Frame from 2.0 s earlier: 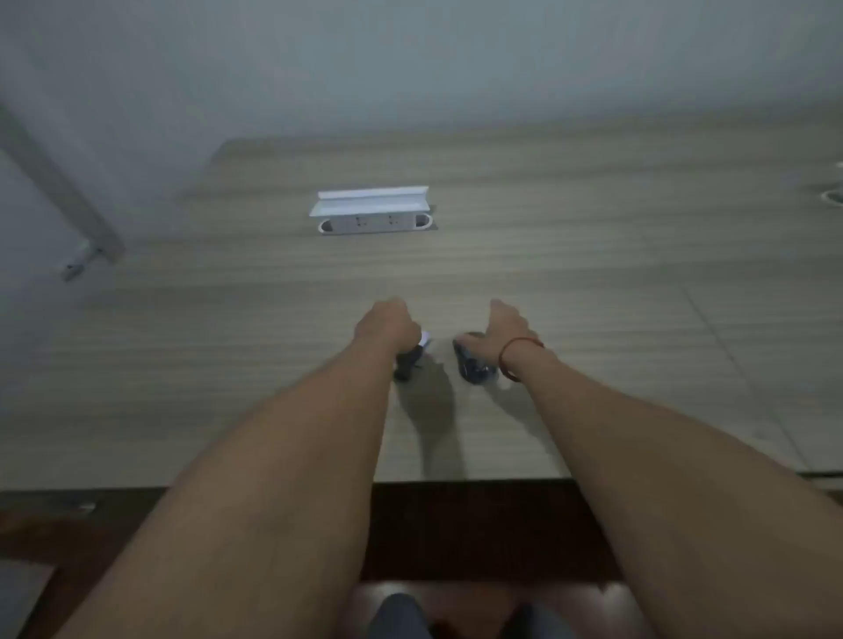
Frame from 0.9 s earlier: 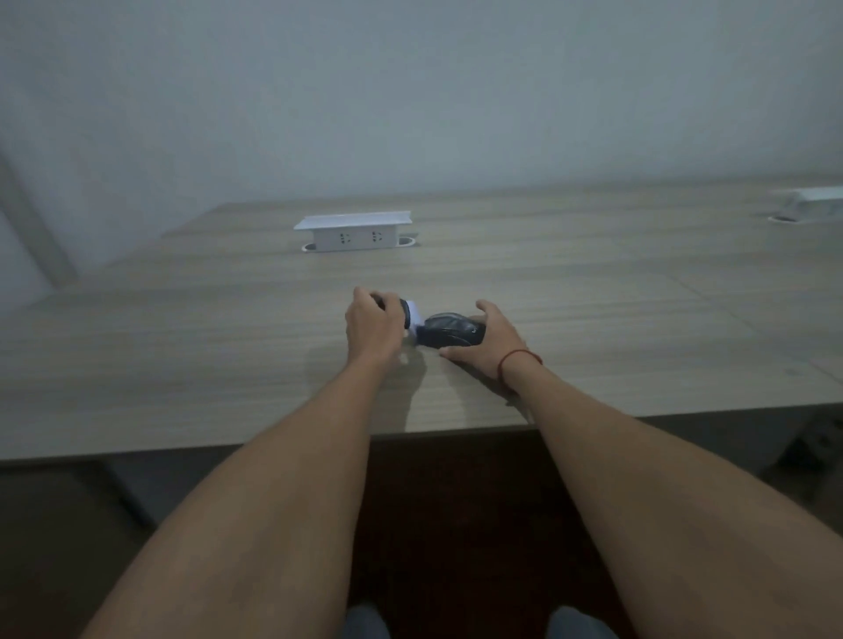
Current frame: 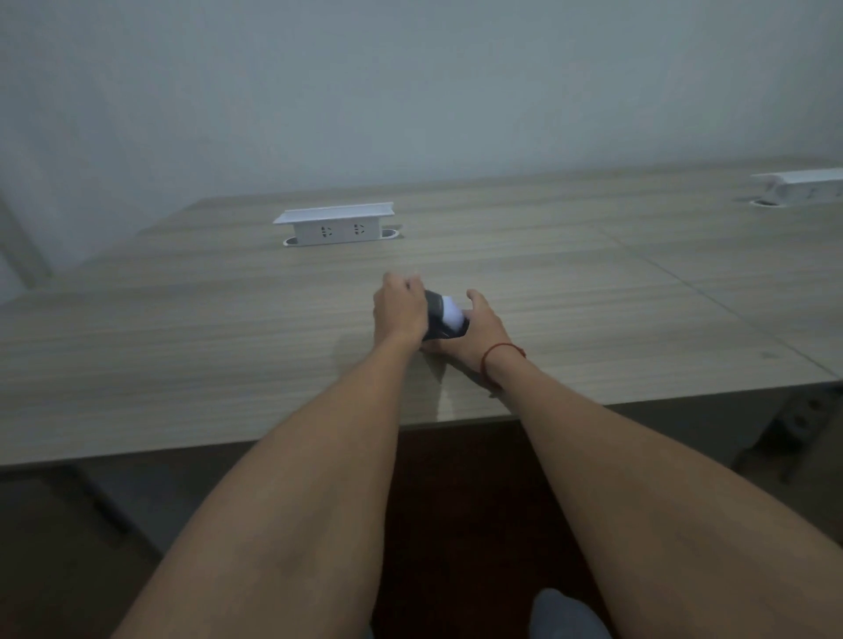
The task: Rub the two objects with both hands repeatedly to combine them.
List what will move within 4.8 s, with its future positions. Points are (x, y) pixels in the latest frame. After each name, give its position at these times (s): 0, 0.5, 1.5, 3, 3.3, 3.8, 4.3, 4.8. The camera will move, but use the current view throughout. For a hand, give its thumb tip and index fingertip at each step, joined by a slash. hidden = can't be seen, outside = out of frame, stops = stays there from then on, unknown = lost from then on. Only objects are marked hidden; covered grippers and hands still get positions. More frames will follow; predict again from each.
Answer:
black brush with white bristles: (433, 308) (386, 316) (391, 310) (382, 304) (368, 318) (372, 313) (384, 296) (376, 319)
black computer mouse: (449, 328) (436, 324) (430, 321) (420, 330) (423, 329) (426, 327) (423, 322) (426, 332)
left hand: (408, 270)/(403, 286) (358, 284)/(352, 301) (369, 272)/(365, 290) (357, 269)/(358, 291) (346, 280)/(343, 302) (344, 276)/(350, 298) (356, 261)/(360, 286) (350, 282)/(353, 307)
right hand: (417, 347)/(467, 288) (418, 346)/(459, 292) (421, 345)/(446, 304) (418, 351)/(426, 317) (426, 346)/(436, 307) (422, 343)/(428, 305) (427, 299)/(451, 303) (435, 311)/(441, 299)

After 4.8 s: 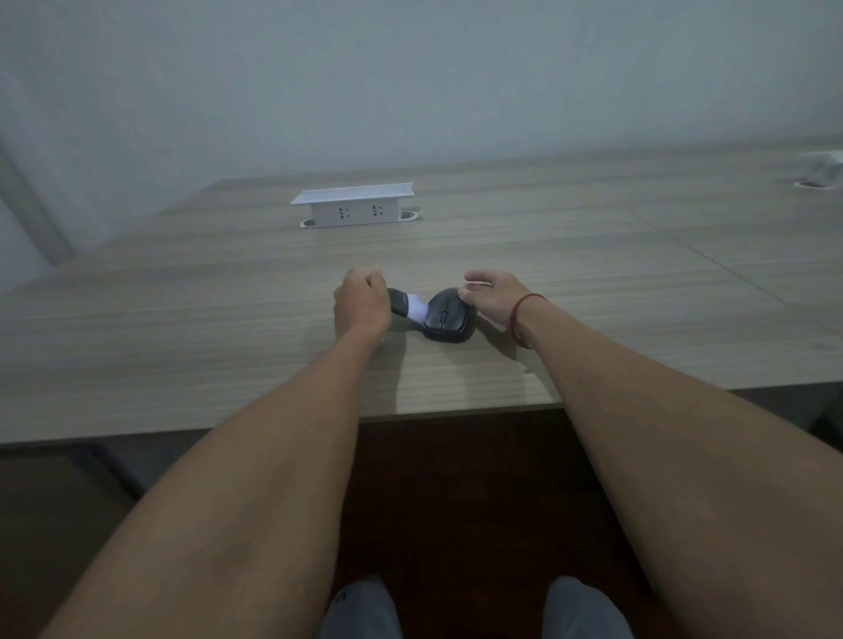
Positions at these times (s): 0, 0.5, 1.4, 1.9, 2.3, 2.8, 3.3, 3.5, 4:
black brush with white bristles: (398, 302) (409, 282) (415, 281) (401, 296) (404, 298) (406, 296) (394, 303) (396, 291) (392, 299)
black computer mouse: (449, 316) (447, 315) (441, 320) (440, 320) (443, 319) (442, 324) (441, 322) (436, 317) (433, 307)
left hand: (372, 264)/(374, 289) (380, 243)/(388, 273) (388, 239)/(394, 269) (370, 258)/(374, 285) (370, 258)/(377, 281) (371, 258)/(381, 288) (361, 275)/(371, 297) (366, 255)/(375, 291) (359, 256)/(368, 285)
right hand: (458, 295)/(464, 283) (454, 292)/(452, 286) (428, 333)/(441, 301) (444, 339)/(436, 299) (440, 340)/(438, 298) (474, 313)/(449, 273) (443, 303)/(447, 296) (434, 298)/(441, 294) (425, 333)/(437, 289)

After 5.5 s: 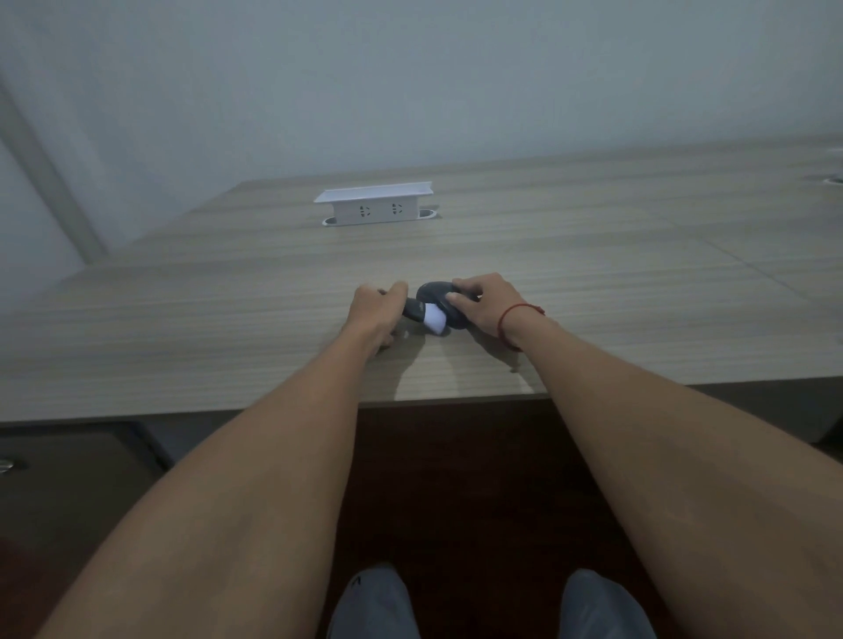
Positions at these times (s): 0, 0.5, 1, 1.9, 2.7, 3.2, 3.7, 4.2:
black brush with white bristles: (414, 310) (406, 305) (420, 313) (395, 293) (413, 298) (413, 294) (413, 314) (416, 313)
black computer mouse: (447, 303) (444, 304) (443, 303) (445, 305) (448, 325) (454, 319) (450, 314) (451, 310)
left hand: (400, 287)/(399, 302) (388, 293)/(386, 298) (399, 284)/(397, 295) (370, 275)/(369, 282) (384, 263)/(391, 292) (383, 259)/(387, 285) (392, 266)/(395, 300) (392, 277)/(395, 298)
right hand: (448, 297)/(453, 285) (453, 276)/(460, 309) (450, 297)/(451, 287) (436, 326)/(453, 283) (445, 298)/(474, 299) (461, 290)/(459, 298) (446, 298)/(455, 288) (444, 295)/(456, 287)

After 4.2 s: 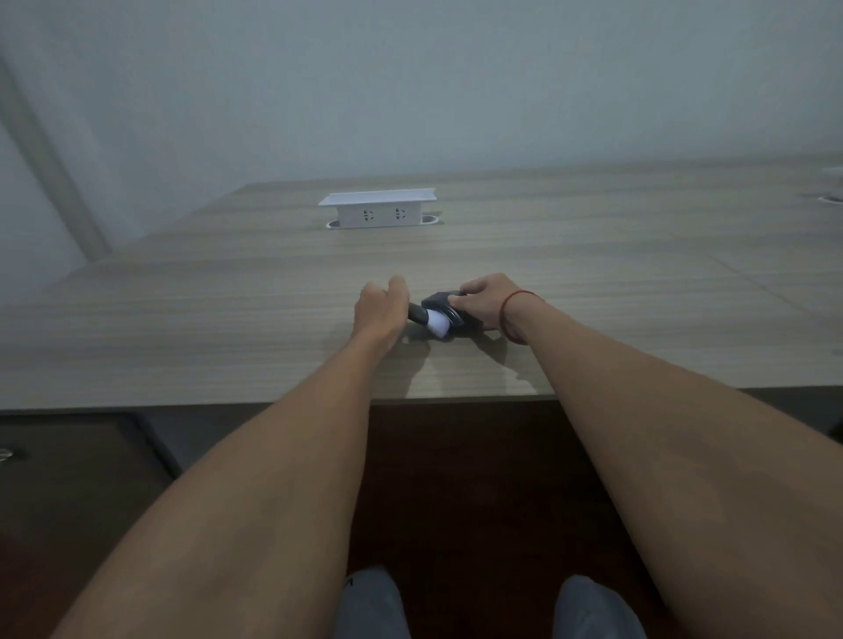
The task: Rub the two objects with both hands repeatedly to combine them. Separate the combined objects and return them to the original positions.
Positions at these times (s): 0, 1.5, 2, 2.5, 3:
black brush with white bristles: (418, 314) (408, 302) (398, 289) (418, 281) (409, 293)
left hand: (395, 278)/(398, 299) (382, 283)/(377, 291) (371, 274)/(371, 280) (392, 267)/(391, 273) (397, 289)/(385, 289)

